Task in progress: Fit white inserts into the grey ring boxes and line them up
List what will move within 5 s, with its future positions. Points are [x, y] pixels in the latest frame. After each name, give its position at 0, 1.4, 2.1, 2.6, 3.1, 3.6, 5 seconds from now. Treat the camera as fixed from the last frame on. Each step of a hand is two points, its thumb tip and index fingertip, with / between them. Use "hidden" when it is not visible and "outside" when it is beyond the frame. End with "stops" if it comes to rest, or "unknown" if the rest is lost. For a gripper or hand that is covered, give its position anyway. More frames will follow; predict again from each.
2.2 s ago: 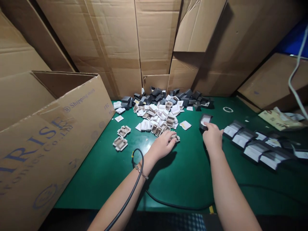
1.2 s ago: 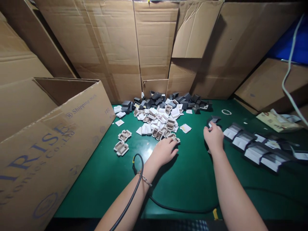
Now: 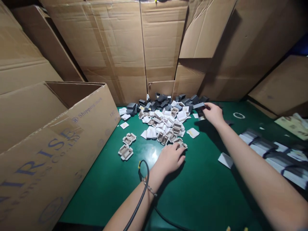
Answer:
grey hinged ring box: [200, 110] [184, 143] [180, 139] stops
white folded ring insert: hidden hidden hidden hidden [171, 135] [188, 137] [189, 141]
white insert with brown underside: [180, 144] [174, 150] [174, 150] [174, 150] [174, 150] hidden hidden
left hand: [184, 157]/[186, 150] [158, 135]/[152, 133] [163, 128]/[159, 124] [157, 126]/[158, 126] [167, 133]/[166, 132] [175, 141]/[175, 139] [189, 146]/[171, 126]
right hand: [204, 109]/[201, 105] [188, 141]/[186, 135] [183, 143]/[182, 132] [182, 144]/[181, 131] [186, 139]/[184, 131] [194, 134]/[192, 134] [191, 136]/[188, 137]

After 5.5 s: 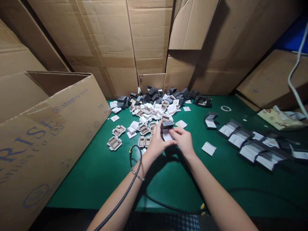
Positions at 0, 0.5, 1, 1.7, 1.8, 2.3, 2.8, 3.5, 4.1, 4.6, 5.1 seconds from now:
grey hinged ring box: [167, 130] [170, 131] [172, 133] [169, 131] [169, 131] [169, 133] [169, 135] [165, 134] [152, 131] [161, 134] [170, 139]
white folded ring insert: [167, 136] hidden hidden [168, 134] [168, 134] hidden hidden hidden [155, 131] hidden hidden
left hand: [176, 141]/[162, 120] [169, 138]/[167, 126] [169, 142]/[171, 128] [167, 138]/[167, 128] [168, 137]/[167, 129] [170, 138]/[168, 130] [170, 140]/[169, 129] [169, 141]/[167, 129] [162, 130]/[160, 128] [168, 137]/[164, 129] [169, 144]/[171, 139]
right hand: [170, 130]/[169, 132] [172, 131]/[170, 133] [173, 133]/[169, 134] [170, 131]/[170, 134] [171, 131]/[170, 134] [171, 133]/[169, 135] [168, 133]/[170, 128] [164, 137]/[163, 127] [177, 125]/[176, 122] [166, 130]/[166, 125] [163, 139]/[164, 135]

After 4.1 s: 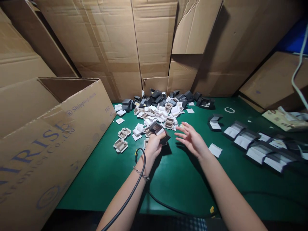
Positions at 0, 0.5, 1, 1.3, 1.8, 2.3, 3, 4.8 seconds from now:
grey hinged ring box: [158, 133] [166, 136] [176, 140] [176, 141] [172, 136] [174, 139] [154, 128] hidden
left hand: [168, 132]/[166, 129] [174, 138]/[169, 131] [175, 145]/[176, 140] [173, 142]/[177, 135] [176, 146]/[176, 136] [179, 148]/[179, 145] [162, 128]/[161, 128] unknown
right hand: [183, 126]/[181, 123] [172, 132]/[171, 126] [169, 141]/[170, 137] [170, 140]/[170, 136] [170, 136]/[168, 133] [169, 140]/[169, 136] [187, 129]/[186, 123] [180, 134]/[173, 127]

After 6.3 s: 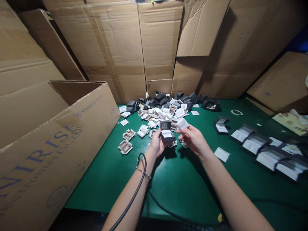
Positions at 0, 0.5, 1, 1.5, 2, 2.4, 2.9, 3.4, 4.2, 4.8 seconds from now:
grey hinged ring box: [167, 132] [167, 132] [176, 136] [180, 138] [185, 142] [183, 141] [178, 152] [182, 157] [178, 147] [178, 147]
white folded ring insert: [167, 133] [167, 134] [171, 137] [176, 140] [182, 144] [181, 144] [178, 154] hidden hidden hidden
flat white lid insert: [182, 124] [179, 127] [176, 132] [182, 134] hidden hidden hidden hidden hidden hidden
white folded ring insert: [143, 131] [143, 131] [143, 131] [143, 131] [143, 131] [143, 131] [144, 129] [154, 124] [167, 127] [178, 132]
left hand: [160, 128]/[170, 128] [161, 128]/[168, 129] [170, 130]/[173, 131] [174, 132]/[177, 132] [180, 135]/[183, 135] [177, 135]/[181, 135] [147, 134]/[142, 125] [157, 128]/[149, 120] [171, 132]/[162, 123] [175, 140]/[179, 128]
right hand: [180, 129]/[181, 128] [179, 130]/[180, 135] [177, 133]/[179, 137] [178, 131]/[182, 140] [181, 133]/[181, 133] [181, 133]/[179, 131] [175, 146]/[170, 143] [181, 153]/[174, 149] [181, 140]/[175, 128] [175, 139]/[176, 126]

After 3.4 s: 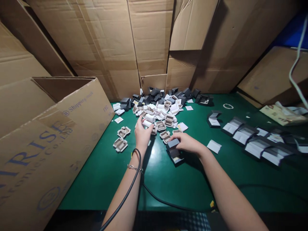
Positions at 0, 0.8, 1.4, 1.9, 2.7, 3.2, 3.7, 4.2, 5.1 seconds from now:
grey hinged ring box: [175, 151] [172, 141] [172, 141] [172, 141] [172, 141] [172, 141] [172, 141] [172, 141] [168, 130]
white folded ring insert: [149, 121] [161, 122] [172, 127] [170, 130] [169, 126] [172, 125] [173, 124] [180, 127] [183, 122]
left hand: [152, 124]/[143, 116] [165, 127]/[156, 119] [169, 135]/[173, 123] [164, 124]/[170, 123] [167, 128]/[169, 122] [173, 131]/[168, 123] [172, 129]/[174, 130] [166, 128]/[168, 121] [171, 137]/[165, 124]
right hand: [176, 147]/[169, 144] [176, 134]/[169, 123] [169, 134]/[171, 121] [173, 135]/[168, 124] [170, 134]/[172, 121] [175, 128]/[173, 120] [173, 129]/[173, 120] [185, 122]/[178, 121] [185, 124]/[183, 118]

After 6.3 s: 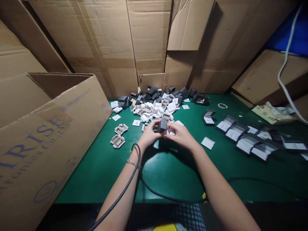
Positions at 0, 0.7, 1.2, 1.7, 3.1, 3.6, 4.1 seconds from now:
white folded ring insert: [171, 132] [170, 120] [170, 120] [170, 121] [165, 128] [167, 132] [167, 134]
left hand: [166, 135]/[162, 123] [165, 130]/[160, 123] [165, 131]/[161, 125] [166, 131]/[163, 125] [161, 123]/[161, 126] [166, 123]/[164, 134] [166, 124]/[163, 133]
right hand: [165, 135]/[162, 127] [173, 123]/[171, 119] [174, 122]/[171, 120] [173, 121]/[173, 122] [164, 127]/[163, 129] [167, 123]/[166, 132] [166, 124]/[168, 133]

